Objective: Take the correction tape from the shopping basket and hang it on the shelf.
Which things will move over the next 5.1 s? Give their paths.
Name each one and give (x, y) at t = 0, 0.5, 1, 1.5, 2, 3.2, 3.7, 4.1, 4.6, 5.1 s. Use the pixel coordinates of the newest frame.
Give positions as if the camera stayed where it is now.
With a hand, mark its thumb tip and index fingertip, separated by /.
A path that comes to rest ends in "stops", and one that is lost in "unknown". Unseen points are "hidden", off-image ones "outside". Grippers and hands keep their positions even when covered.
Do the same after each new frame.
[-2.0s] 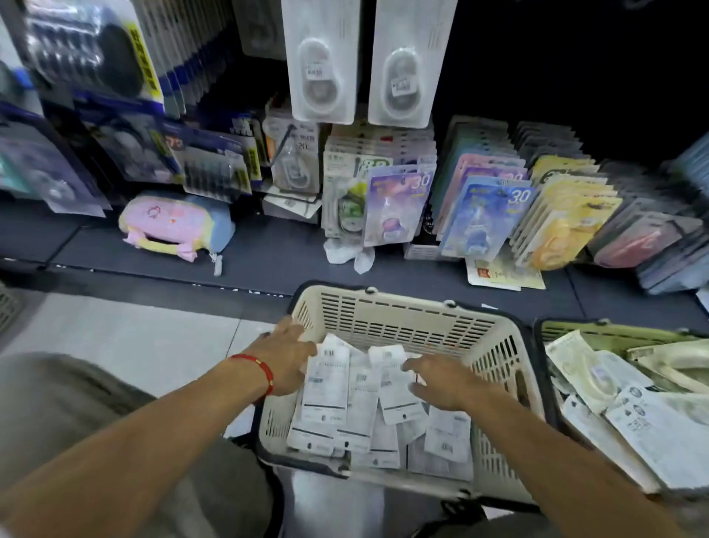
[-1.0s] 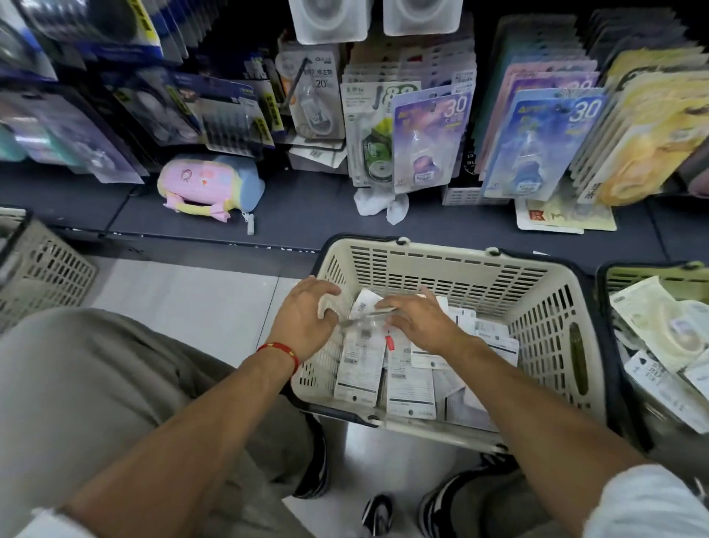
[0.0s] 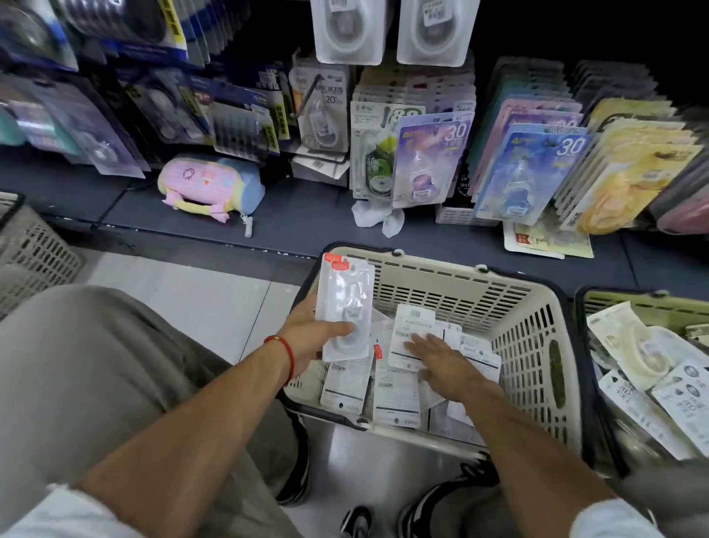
white correction tape pack with red label: (330, 307) (358, 311) (320, 296) (337, 225) (373, 25) (312, 17) outside outside outside (353, 44)
white correction tape pack with red label: (350, 308) (376, 307) (340, 285) (386, 184) outside outside outside outside outside outside
white correction tape pack with red label: (411, 335) (401, 338) (355, 327) (393, 248) outside outside outside outside outside outside
white correction tape pack with red label: (397, 394) (397, 394) (394, 394) (466, 238) outside hidden hidden hidden hidden hidden
left hand: (357, 328)/(344, 289) (380, 322)/(383, 317) (360, 334)/(356, 308) (387, 257)/(375, 226) (457, 51)/(426, 27) (421, 21)/(377, 7) outside outside outside (404, 35)/(393, 24)
right hand: (424, 368)/(407, 337) (432, 294)/(420, 303) (422, 395)/(383, 369) (482, 222)/(464, 228) (543, 15)/outside (423, 36)/(423, 42) outside outside outside/(379, 20) (451, 36)/(462, 43)

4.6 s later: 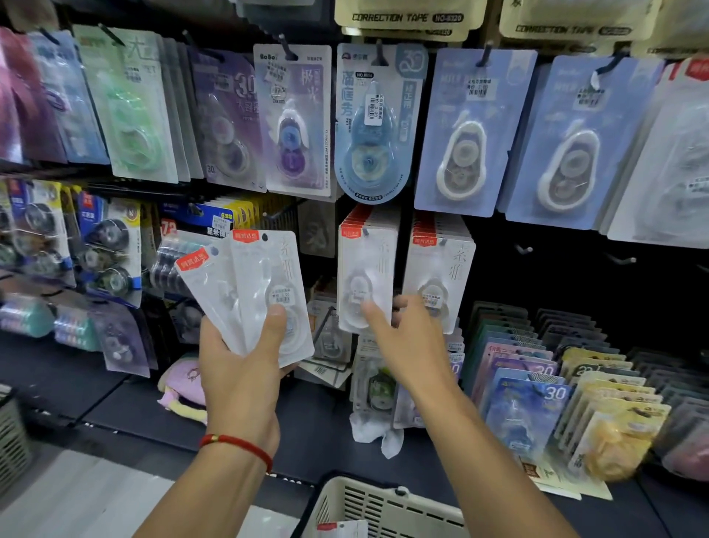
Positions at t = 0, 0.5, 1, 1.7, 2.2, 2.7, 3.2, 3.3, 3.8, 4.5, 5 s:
white correction tape pack with red label: (214, 297) (370, 326) (399, 330) (401, 331) (458, 327) (518, 307) (501, 288) stops
white correction tape pack with red label: (273, 296) (440, 329) (531, 309) (523, 300) (527, 290) hidden hidden hidden hidden hidden hidden
left hand: (279, 303)/(245, 284) (413, 341)/(402, 322) (412, 350)/(408, 326) (414, 352)/(408, 334) (453, 372)/(442, 327) (452, 399)/(451, 352) (411, 503)/(426, 485) outside outside outside outside
right hand: (366, 294)/(388, 302) (447, 338)/(455, 339) (544, 317)/(547, 317) (532, 318)/(531, 327) (482, 359)/(481, 350) (547, 326)/(547, 318) (490, 464)/(492, 468) (487, 534)/(485, 528) outside outside outside

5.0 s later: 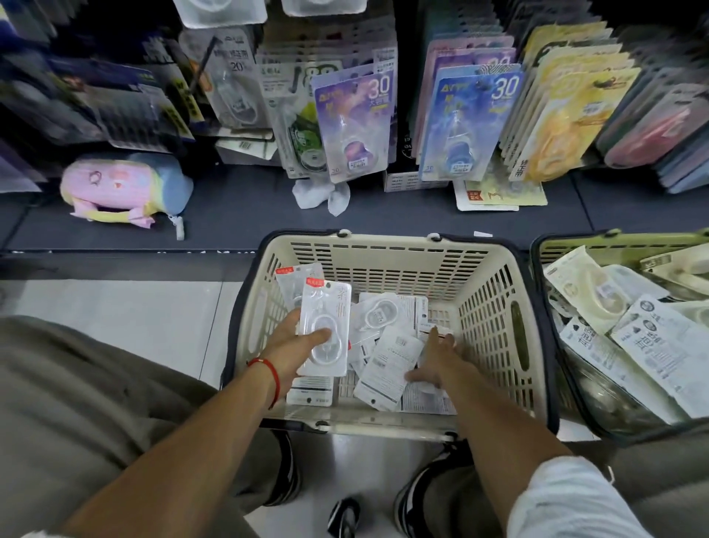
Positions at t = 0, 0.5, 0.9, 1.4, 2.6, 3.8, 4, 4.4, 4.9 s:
white correction tape pack with red label: (325, 327) (339, 331) (327, 335) (346, 332) (274, 249) outside outside outside outside
white correction tape pack with red label: hidden hidden (437, 326) (427, 292) (339, 229) outside outside outside outside
white correction tape pack with red label: hidden hidden hidden hidden (390, 247) outside outside outside hidden
left hand: (330, 332)/(322, 308) (344, 327)/(340, 310) (331, 332)/(328, 315) (361, 317)/(352, 314) (373, 272)/(383, 245) outside outside outside outside
right hand: (406, 375)/(440, 327) (464, 311)/(458, 319) (392, 358)/(425, 320) (455, 293)/(454, 284) (377, 298)/(388, 256) outside outside outside outside

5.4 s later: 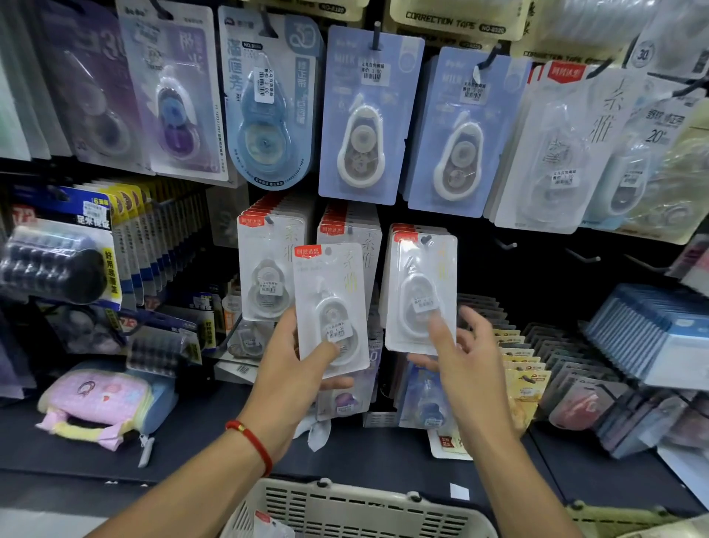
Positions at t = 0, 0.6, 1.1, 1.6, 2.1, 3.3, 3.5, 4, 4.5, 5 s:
white correction tape pack with red label: (331, 310) (415, 295) (416, 293) (429, 265) (418, 233) hidden hidden hidden (400, 250) (400, 250)
left hand: (336, 343)/(333, 303) (380, 376)/(372, 311) (367, 363)/(376, 307) (342, 357)/(358, 295) (328, 359)/(355, 299) outside outside outside outside outside
right hand: (432, 312)/(454, 302) (428, 317)/(426, 305) (431, 314)/(441, 294) (392, 322)/(392, 280) (399, 291)/(387, 247) outside outside outside outside outside

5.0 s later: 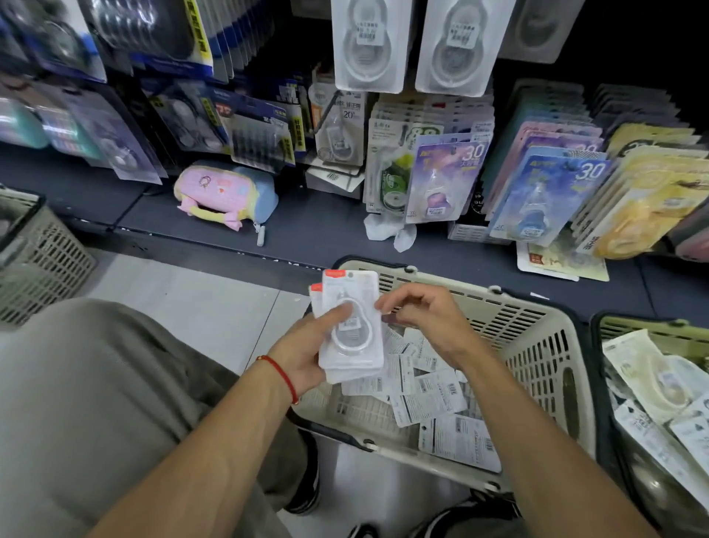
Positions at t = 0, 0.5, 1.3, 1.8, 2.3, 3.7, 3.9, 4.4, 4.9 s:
white correction tape pack with red label: (318, 305) (276, 303) (303, 308) (311, 292) (438, 220) (385, 9) (381, 4) (412, 38) (410, 26)
white correction tape pack with red label: (352, 319) (312, 328) (318, 313) (332, 296) (475, 222) outside outside outside (473, 30)
white correction tape pack with red label: (365, 320) (362, 327) (350, 326) (358, 315) (473, 257) (451, 52) (449, 50) (478, 84) (588, 16)
white correction tape pack with red label: hidden hidden (400, 366) (437, 337) (567, 267) outside outside outside hidden
left hand: (353, 311)/(358, 308) (310, 319)/(310, 306) (353, 324)/(331, 307) (367, 317)/(336, 291) (476, 250)/(467, 223) (463, 74)/(415, 5) (458, 62)/(413, 5) (483, 96)/(460, 58) (483, 85)/(472, 70)
right hand: (398, 318)/(384, 312) (379, 322)/(379, 319) (401, 382)/(393, 351) (438, 321)/(441, 330) (514, 177)/(523, 189) (633, 10)/outside (605, 5)/(605, 17) (491, 107)/(508, 96) (585, 56)/(610, 34)

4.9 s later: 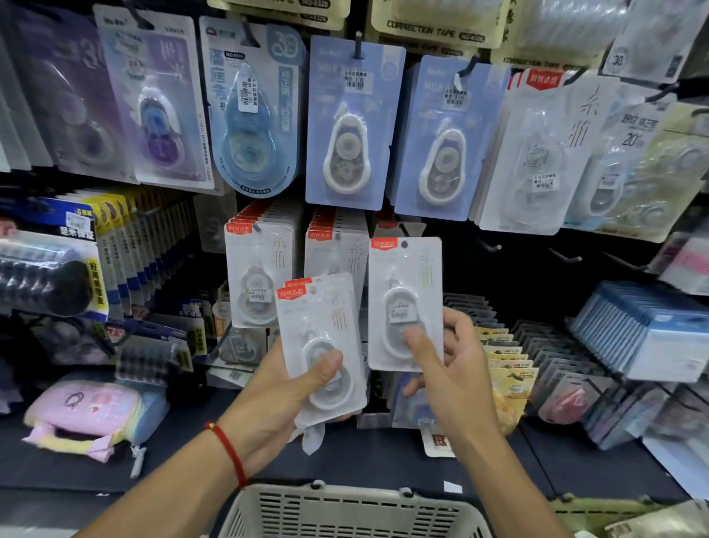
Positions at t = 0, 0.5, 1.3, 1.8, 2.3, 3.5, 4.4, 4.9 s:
white correction tape pack with red label: (285, 312) (282, 308) (284, 310) (300, 322) (326, 334) (409, 294) (398, 256) (394, 253)
white correction tape pack with red label: (321, 347) (321, 341) (322, 342) (349, 343) (415, 299) hidden hidden hidden
white correction tape pack with red label: (405, 303) (420, 290) (396, 258) (396, 258) hidden hidden hidden hidden
left hand: (345, 352)/(339, 328) (335, 342)/(313, 313) (340, 346)/(314, 316) (342, 350)/(329, 326) (334, 361)/(327, 334) (379, 394)/(372, 327) (339, 361)/(350, 295) (327, 368)/(345, 311)
right hand: (410, 328)/(422, 313) (431, 304)/(441, 302) (398, 339)/(417, 326) (365, 360)/(376, 353) (433, 309)/(435, 303) (417, 322)/(419, 312) (388, 319)/(385, 280) (393, 319)/(386, 286)

